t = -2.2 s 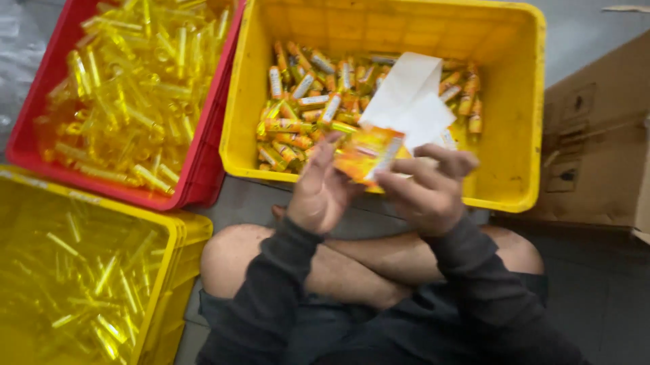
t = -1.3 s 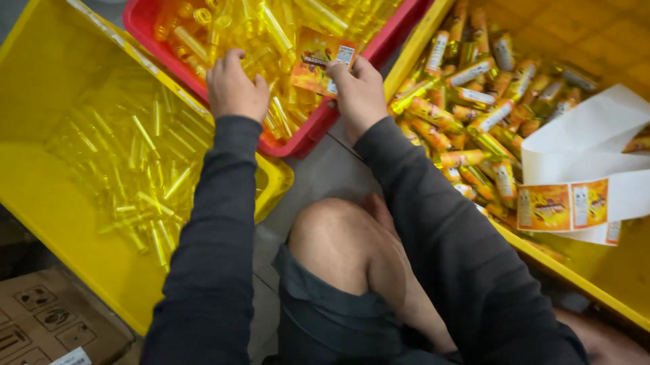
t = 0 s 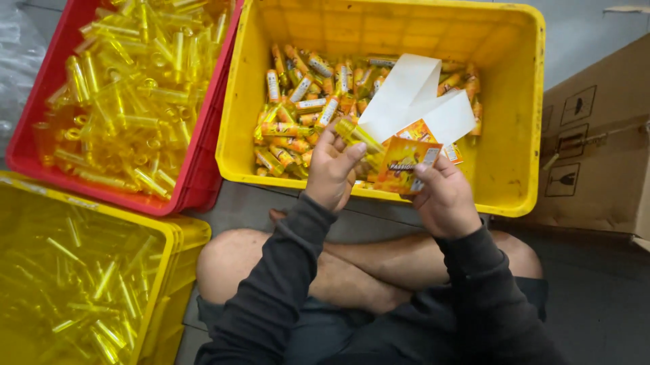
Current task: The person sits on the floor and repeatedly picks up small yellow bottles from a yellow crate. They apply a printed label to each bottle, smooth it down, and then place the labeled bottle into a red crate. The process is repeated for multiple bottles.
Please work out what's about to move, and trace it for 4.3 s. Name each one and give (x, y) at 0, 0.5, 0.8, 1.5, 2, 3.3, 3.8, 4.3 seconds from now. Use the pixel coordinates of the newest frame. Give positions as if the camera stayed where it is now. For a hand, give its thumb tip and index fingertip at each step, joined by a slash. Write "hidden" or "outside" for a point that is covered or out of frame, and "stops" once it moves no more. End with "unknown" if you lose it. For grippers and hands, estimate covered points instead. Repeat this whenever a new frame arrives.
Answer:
orange printed label: (408, 165) (420, 156) (424, 155) (421, 163) (411, 167) (410, 166) (408, 168) (402, 165)
small yellow bottle: (361, 139) (374, 155) (382, 153) (385, 156) (384, 155) (386, 156) (386, 159) (386, 161)
left hand: (363, 145)/(351, 120) (369, 154)/(364, 126) (380, 169)/(368, 126) (379, 164)/(378, 136) (379, 160)/(383, 132) (377, 162)/(385, 137) (373, 163)/(386, 140) (397, 190)/(397, 150)
right hand: (417, 163)/(414, 151) (421, 155)/(423, 143) (425, 153)/(426, 141) (427, 160)/(427, 148) (418, 163)/(419, 152) (413, 163)/(416, 153) (418, 163)/(416, 156) (420, 158)/(412, 158)

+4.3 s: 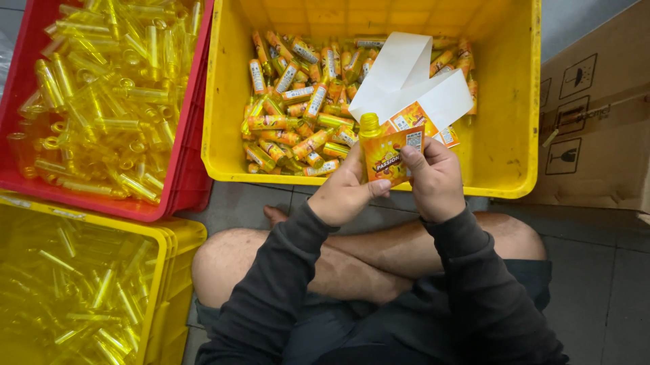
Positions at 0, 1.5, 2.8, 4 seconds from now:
orange printed label: (392, 156) (381, 159) (347, 156) (258, 141)
small yellow bottle: (376, 153) (374, 159) (341, 155) (256, 142)
orange printed label: hidden (389, 134) (389, 134) (392, 115)
white label backing strip: (409, 86) (409, 86) (409, 86) (395, 81)
left hand: (388, 184)/(386, 141) (378, 182)/(377, 145) (336, 151)/(331, 146) (378, 157)/(359, 113)
right hand: (411, 148)/(403, 148) (394, 154)/(395, 162) (355, 157)/(355, 142) (410, 136)/(429, 94)

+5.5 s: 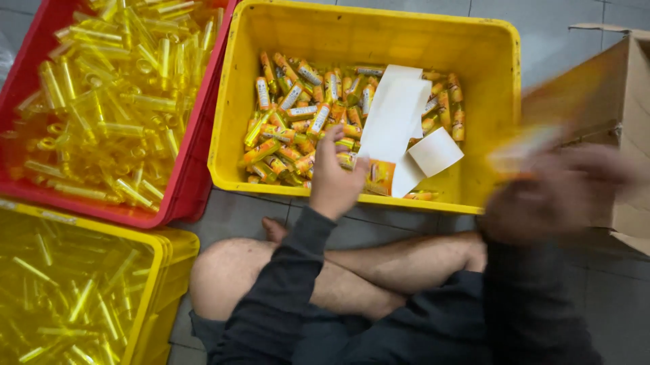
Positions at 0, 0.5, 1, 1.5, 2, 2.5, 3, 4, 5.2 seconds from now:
orange printed label: (528, 147) (237, 163) (142, 161) (188, 159) (383, 155) (424, 174) (407, 165) (398, 171) (398, 168)
small yellow bottle: hidden hidden hidden hidden (277, 139) (366, 157) stops
white label backing strip: (398, 127) (408, 115) stops
left hand: (361, 160)/(341, 127) (243, 173)/(209, 147) (144, 189)/(140, 178) (136, 168)/(132, 165) (286, 152)/(268, 135) (375, 171)/(366, 144) (356, 169)/(350, 138) (362, 159)/(357, 138) (361, 160)/(351, 136)
right hand: (518, 167)/(528, 163) (266, 168)/(267, 176) (161, 155)/(166, 156) (211, 157)/(215, 152) (398, 155)/(395, 148) (422, 172)/(420, 164) (408, 158)/(405, 153) (404, 165)/(402, 156) (400, 163)/(399, 161)

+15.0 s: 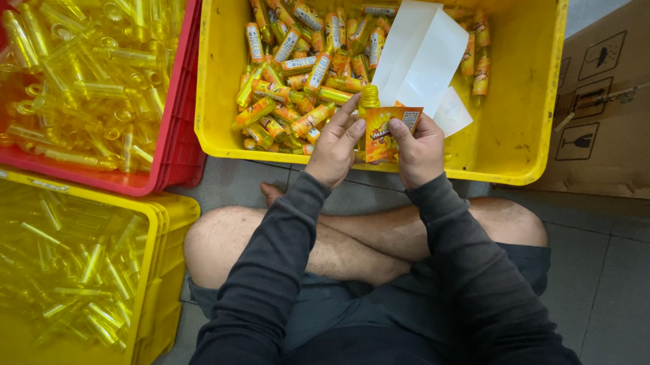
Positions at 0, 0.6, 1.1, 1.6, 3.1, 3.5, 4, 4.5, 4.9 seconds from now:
orange printed label: (392, 134) (390, 133) (389, 130) (384, 132) (389, 125) (387, 128) (386, 131) (385, 124) (378, 123)
small yellow bottle: (369, 121) (371, 123) (374, 123) (369, 127) (376, 120) (381, 122) (384, 123) (382, 120) (375, 120)
left hand: (361, 125)/(358, 94) (361, 123)/(360, 94) (384, 158)/(362, 93) (363, 123)/(360, 99) (383, 152)/(368, 95) (384, 156)/(370, 95) (386, 158)/(384, 110) (382, 148)/(374, 112) (379, 138)/(373, 106)
right hand: (396, 122)/(397, 116) (395, 123)/(396, 116) (395, 119)/(394, 115) (387, 121)/(388, 120) (409, 108)/(402, 118) (406, 108)/(399, 118) (404, 111)/(396, 121) (397, 111)/(394, 120) (375, 128)/(385, 112)

